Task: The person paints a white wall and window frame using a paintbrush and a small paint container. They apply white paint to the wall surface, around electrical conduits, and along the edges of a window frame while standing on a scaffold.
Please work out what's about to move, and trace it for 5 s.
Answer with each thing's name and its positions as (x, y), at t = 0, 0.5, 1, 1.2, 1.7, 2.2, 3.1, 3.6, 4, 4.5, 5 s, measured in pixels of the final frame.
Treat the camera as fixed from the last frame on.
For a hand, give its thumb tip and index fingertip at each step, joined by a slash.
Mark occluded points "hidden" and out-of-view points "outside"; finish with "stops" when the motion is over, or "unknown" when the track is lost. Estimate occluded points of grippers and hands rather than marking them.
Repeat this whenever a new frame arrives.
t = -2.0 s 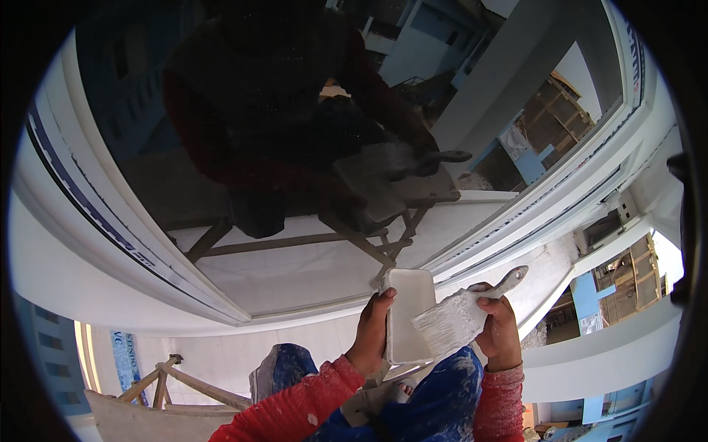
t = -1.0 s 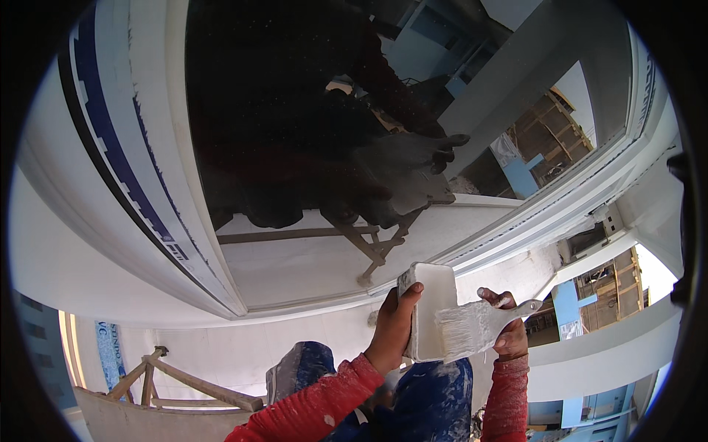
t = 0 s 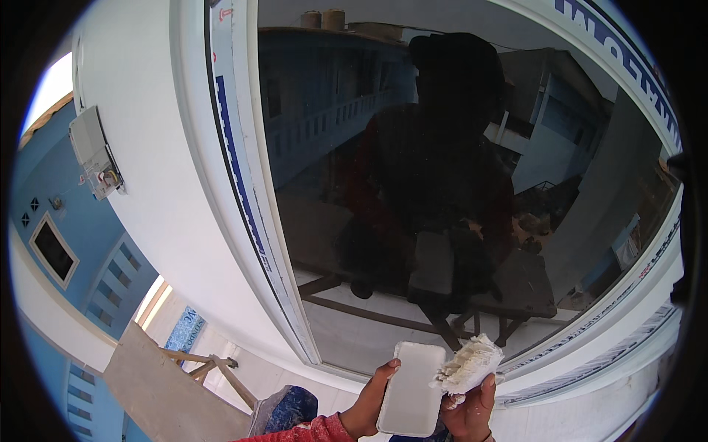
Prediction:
wide paint-covered paintbrush: (473, 369) (549, 305) hidden hidden outside hidden outside hidden hidden hidden hidden
small white rectangular paint container: (412, 389) (391, 351) (420, 361) (418, 361) (415, 357) (418, 357) (411, 357) (408, 357) (405, 357) stops
left hand: (393, 361)/(418, 365) (363, 351)/(389, 353) (397, 358)/(425, 358) (396, 358)/(421, 358) (394, 352)/(417, 353) (397, 351)/(419, 352) (389, 347)/(422, 351) unknown
right hand: (499, 375)/(471, 353) (537, 347)/(534, 291) unknown

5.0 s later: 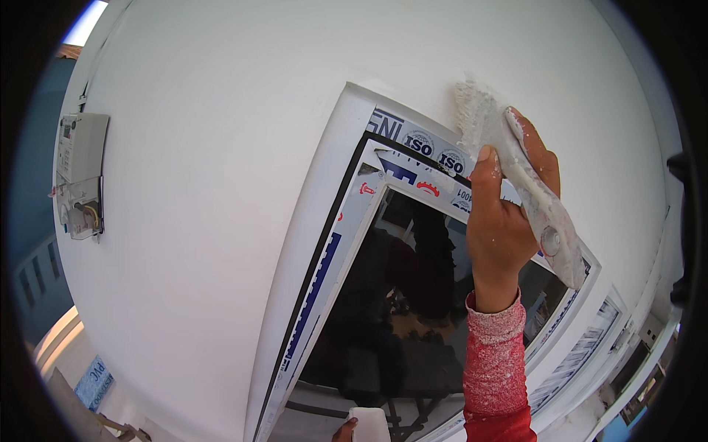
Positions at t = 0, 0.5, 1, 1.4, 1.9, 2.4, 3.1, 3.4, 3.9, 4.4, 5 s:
wide paint-covered paintbrush: (507, 157) (524, 119) (464, 128) (407, 115) (451, 137) (453, 143) (404, 114) (410, 114) (416, 122) (546, 208) (604, 273)
right hand: (492, 157)/(516, 120) (508, 106)/(539, 93) (446, 138)/(490, 109) (400, 131)/(426, 94) (424, 143)/(461, 113) (431, 151)/(473, 123) (385, 128)/(423, 97) (393, 126)/(435, 96) (403, 136)/(432, 100) (537, 219)/(563, 202) (602, 283)/(617, 279)

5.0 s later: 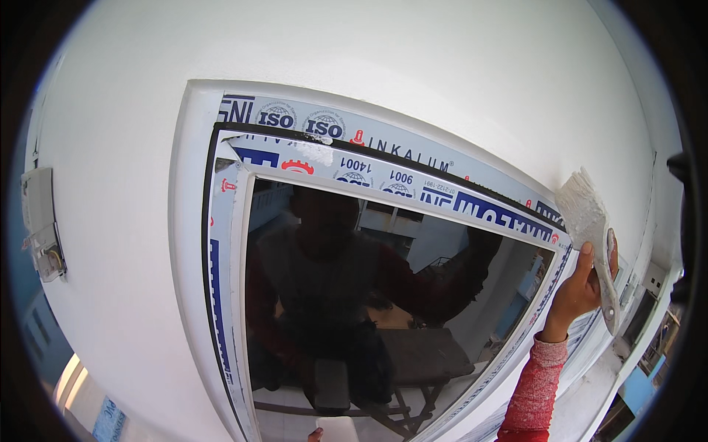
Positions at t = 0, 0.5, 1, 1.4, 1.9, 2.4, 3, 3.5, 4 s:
wide paint-covered paintbrush: (592, 230) (331, 8) outside (358, 38) (602, 176) (208, 9) (572, 167) (538, 166) (599, 199)
left hand: (315, 424)/(344, 422) (332, 428)/(362, 424) (330, 429)/(361, 426) (325, 429)/(357, 427) (324, 428)/(356, 425) (323, 430)/(351, 424) (308, 438)/(325, 430) (320, 439)/(335, 431) (318, 436)/(336, 431)
right hand: (591, 242)/(610, 234) (306, 13)/outside outside (337, 36)/(372, 19) (597, 169)/(614, 155) (208, 49)/(220, 19) (575, 172)/(583, 157) (540, 174)/(554, 142) (600, 202)/(602, 192)

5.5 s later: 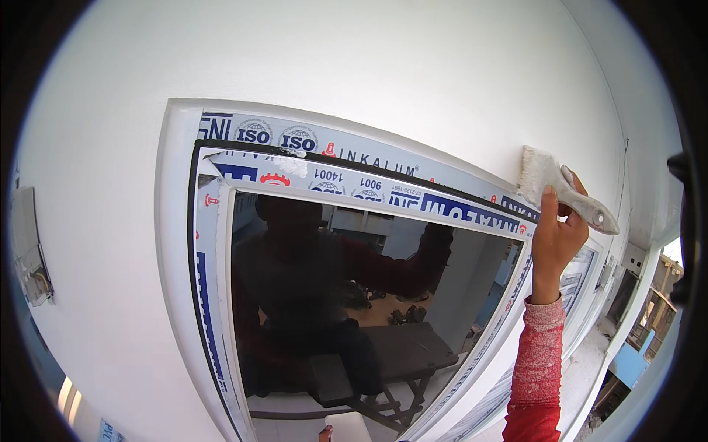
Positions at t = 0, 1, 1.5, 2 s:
wide paint-covered paintbrush: (559, 187) (457, 90) (602, 231) hidden
small white rectangular paint container: (347, 429) (336, 432) (331, 438) outside
left hand: (324, 432)/(348, 427) outside/(327, 429) (303, 436)/(327, 432) outside
right hand: (550, 189)/(566, 175) (443, 93)/(463, 72) (604, 235)/(608, 230) unknown

